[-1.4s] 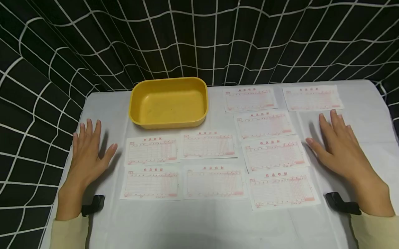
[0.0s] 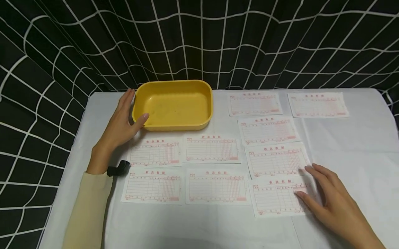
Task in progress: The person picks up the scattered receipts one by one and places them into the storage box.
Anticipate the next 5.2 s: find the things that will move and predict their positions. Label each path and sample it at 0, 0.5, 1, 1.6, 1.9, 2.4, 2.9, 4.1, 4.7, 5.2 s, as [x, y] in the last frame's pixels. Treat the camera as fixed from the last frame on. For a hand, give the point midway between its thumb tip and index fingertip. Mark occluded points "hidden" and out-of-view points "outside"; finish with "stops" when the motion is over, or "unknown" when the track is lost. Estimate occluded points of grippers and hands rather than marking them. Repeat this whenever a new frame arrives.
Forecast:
white receipt with red print: [282, 197] [282, 197] [282, 197] [285, 196] [286, 197] [295, 192] [288, 164] [232, 109] [200, 105] [183, 106]
left hand: [156, 104] [161, 102] stops
right hand: [300, 176] [298, 181] [300, 181] [304, 184] [304, 184] [313, 180] [312, 162] [260, 110] [230, 103] [211, 99]

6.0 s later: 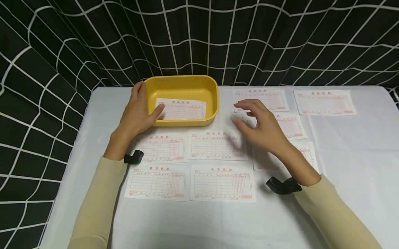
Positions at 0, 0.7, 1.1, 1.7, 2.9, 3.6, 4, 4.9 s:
white receipt with red print: [274, 159] [274, 159] [274, 159] [274, 159] [279, 153] [278, 153] [276, 149] [273, 122]
right hand: [240, 114] [264, 138] [278, 145] [294, 149] [297, 150] [298, 147] [296, 146] [298, 121]

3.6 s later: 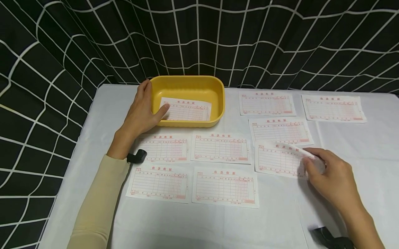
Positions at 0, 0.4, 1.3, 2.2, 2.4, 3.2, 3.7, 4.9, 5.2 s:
white receipt with red print: [287, 160] [285, 156] [283, 127] [211, 101] [202, 100] [187, 110] stops
right hand: [305, 153] [303, 151] [306, 127] [244, 99] [233, 97] [231, 82] [238, 92] [248, 129] [251, 146]

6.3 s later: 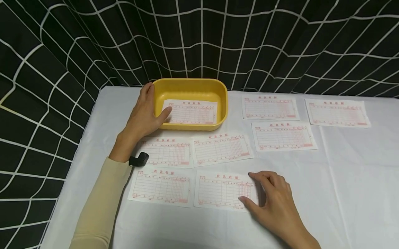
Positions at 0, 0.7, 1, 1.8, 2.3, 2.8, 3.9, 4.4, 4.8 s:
white receipt with red print: [226, 191] [226, 190] [227, 191] [232, 181] [232, 165] [233, 148] [213, 108] [199, 102] [196, 105]
right hand: [249, 182] [249, 182] [252, 182] [258, 176] [260, 162] [260, 143] [245, 106] [229, 97] [223, 97]

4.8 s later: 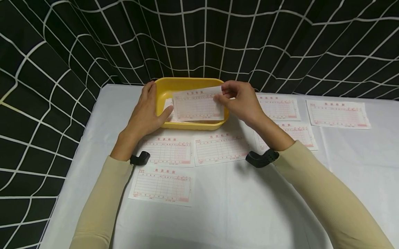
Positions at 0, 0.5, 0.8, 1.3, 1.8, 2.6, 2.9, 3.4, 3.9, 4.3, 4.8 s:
white receipt with red print: [198, 104] [185, 110] stops
white receipt with red print: [223, 148] [223, 148] [223, 148] [223, 148] [223, 148] [223, 148] [223, 148] [222, 148] [223, 147] [234, 144] [235, 145]
right hand: [225, 97] [240, 95] [243, 105] [243, 120] [242, 132] [242, 138] [243, 137] [243, 138] [247, 138] [258, 138] [263, 139]

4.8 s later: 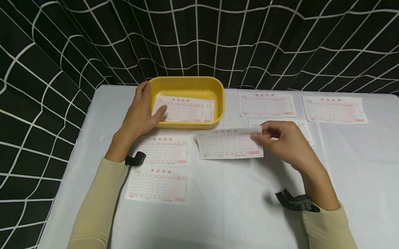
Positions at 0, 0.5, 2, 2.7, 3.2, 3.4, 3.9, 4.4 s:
white receipt with red print: [230, 143] [227, 111] [184, 109] stops
right hand: [258, 137] [258, 113] [228, 89] [234, 107] [222, 118] [216, 123] [195, 138] [187, 146]

